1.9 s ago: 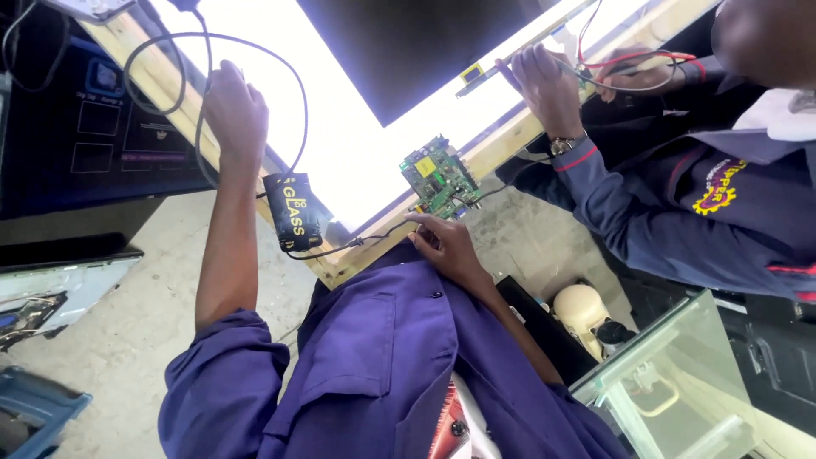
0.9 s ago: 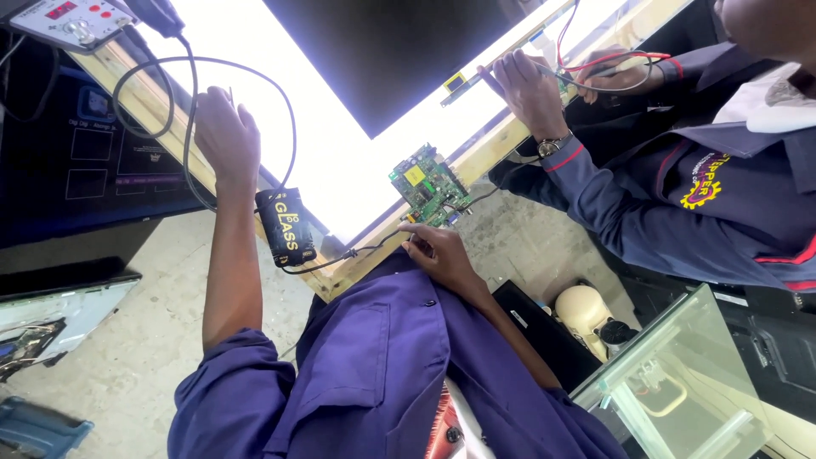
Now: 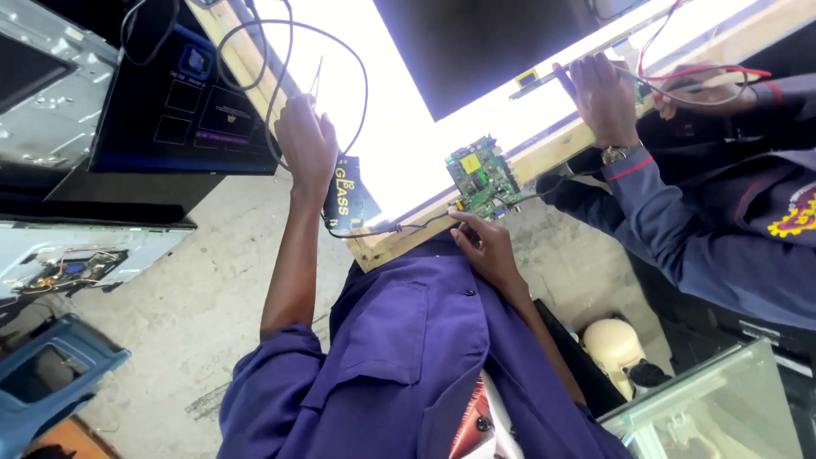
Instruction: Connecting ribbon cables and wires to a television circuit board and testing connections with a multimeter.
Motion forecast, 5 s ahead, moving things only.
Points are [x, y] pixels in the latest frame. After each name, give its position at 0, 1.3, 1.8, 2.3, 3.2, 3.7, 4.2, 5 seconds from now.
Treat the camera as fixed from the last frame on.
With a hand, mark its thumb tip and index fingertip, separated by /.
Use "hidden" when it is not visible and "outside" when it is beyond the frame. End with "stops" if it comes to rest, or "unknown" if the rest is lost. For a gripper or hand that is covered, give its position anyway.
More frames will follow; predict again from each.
left hand: [324, 115]/[316, 99] [406, 250]/[419, 260] [407, 245]/[420, 255] [411, 232]/[424, 241] [404, 185]/[413, 195] [404, 191]/[412, 201] [405, 186]/[413, 198] [408, 174]/[416, 191]
right hand: [454, 230]/[450, 213] [459, 267]/[458, 251] [462, 264]/[459, 247] [466, 250]/[464, 233] [497, 203]/[488, 227] [558, 122]/[536, 153] [551, 120]/[533, 150] [547, 120]/[533, 149]

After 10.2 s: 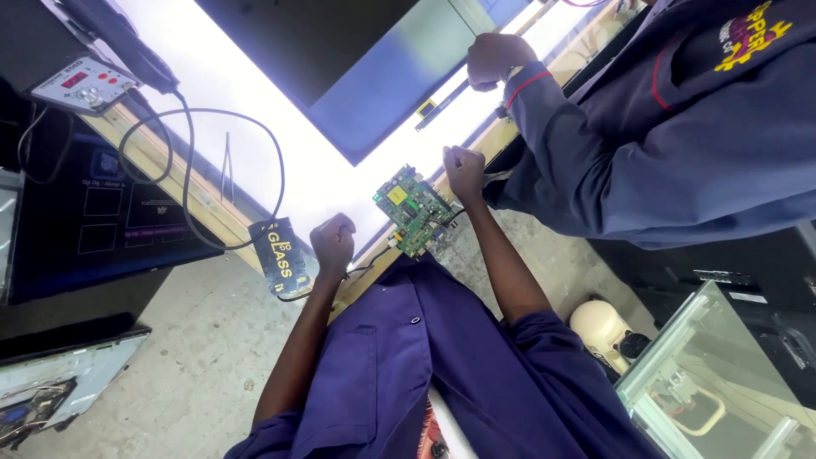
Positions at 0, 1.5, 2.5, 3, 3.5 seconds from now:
right hand: [446, 145]/[455, 169] [447, 144]/[454, 168] [442, 209]/[439, 233] [430, 236]/[427, 261] [428, 251]/[429, 276]

